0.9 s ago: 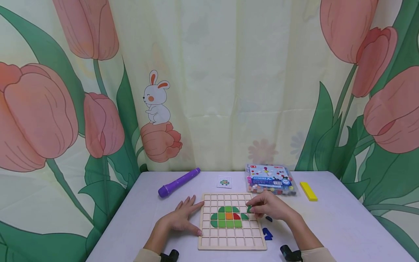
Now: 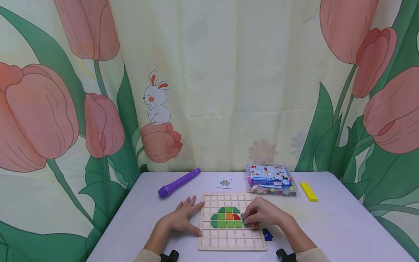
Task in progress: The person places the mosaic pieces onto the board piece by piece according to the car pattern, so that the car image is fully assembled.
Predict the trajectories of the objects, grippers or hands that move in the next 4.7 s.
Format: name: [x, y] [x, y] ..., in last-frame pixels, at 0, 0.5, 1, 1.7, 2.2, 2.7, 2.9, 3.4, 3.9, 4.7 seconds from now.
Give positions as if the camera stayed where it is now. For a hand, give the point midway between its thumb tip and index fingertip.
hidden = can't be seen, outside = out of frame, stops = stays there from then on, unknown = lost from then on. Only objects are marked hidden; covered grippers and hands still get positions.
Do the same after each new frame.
blue semicircle mosaic piece: [269, 219] [269, 219] [269, 219] [269, 219] [269, 219] [269, 219] [269, 219] [268, 218] [268, 218] [262, 206]
right hand: [247, 223] [247, 225] [247, 225] [247, 225] [249, 221] [260, 211] [262, 212] [270, 219] [271, 221] [264, 209]

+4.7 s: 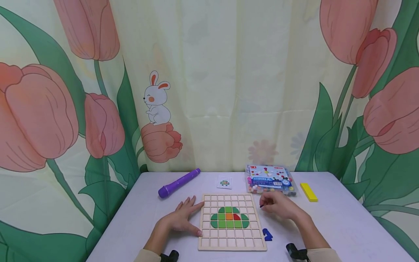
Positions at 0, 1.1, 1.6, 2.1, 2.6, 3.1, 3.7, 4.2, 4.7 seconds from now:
blue semicircle mosaic piece: [262, 206] [240, 202] [233, 212] [226, 223] [223, 231] [222, 234] stops
right hand: [264, 209] [244, 204] [236, 212] [229, 224] [226, 232] [226, 235] [225, 237] [225, 237] [229, 225]

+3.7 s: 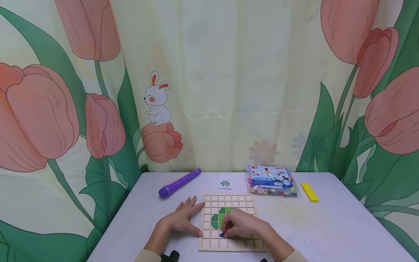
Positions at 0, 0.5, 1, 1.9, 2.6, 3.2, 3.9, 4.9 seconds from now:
right hand: [225, 238] [225, 238] [230, 226] [249, 213] [262, 222] [267, 229] [266, 230] [267, 227]

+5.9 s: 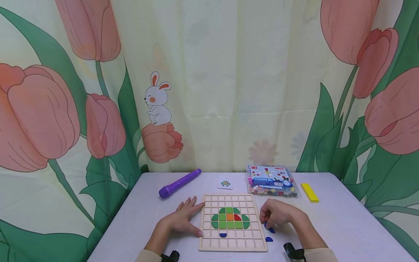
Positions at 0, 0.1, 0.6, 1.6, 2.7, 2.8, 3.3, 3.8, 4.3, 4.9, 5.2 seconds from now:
blue semicircle mosaic piece: [266, 226] [266, 226] [258, 212] [241, 202] [227, 217] [225, 219] [222, 227] [222, 231] stops
right hand: [267, 226] [267, 227] [260, 215] [243, 204] [228, 219] [228, 220] [224, 229] [224, 232] stops

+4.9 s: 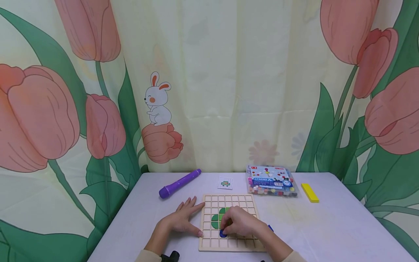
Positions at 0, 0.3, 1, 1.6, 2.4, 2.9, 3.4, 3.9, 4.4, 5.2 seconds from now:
blue semicircle mosaic piece: [271, 228] [271, 228] [271, 228] [271, 228] [271, 228] [271, 228] [270, 228] [270, 228] [265, 222] [255, 209]
right hand: [224, 234] [224, 235] [226, 226] [239, 213] [255, 211] [262, 217] [271, 228] [273, 229] [268, 223] [256, 211]

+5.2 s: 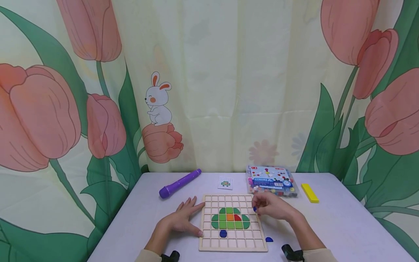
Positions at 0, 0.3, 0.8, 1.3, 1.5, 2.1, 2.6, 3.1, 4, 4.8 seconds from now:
blue semicircle mosaic piece: [255, 209] [251, 207] [247, 211] [243, 217] [242, 218] [240, 224] [239, 230] [239, 235] stops
right hand: [256, 211] [252, 209] [248, 211] [245, 218] [244, 220] [243, 224] [241, 230] [241, 235] [242, 236] [248, 228]

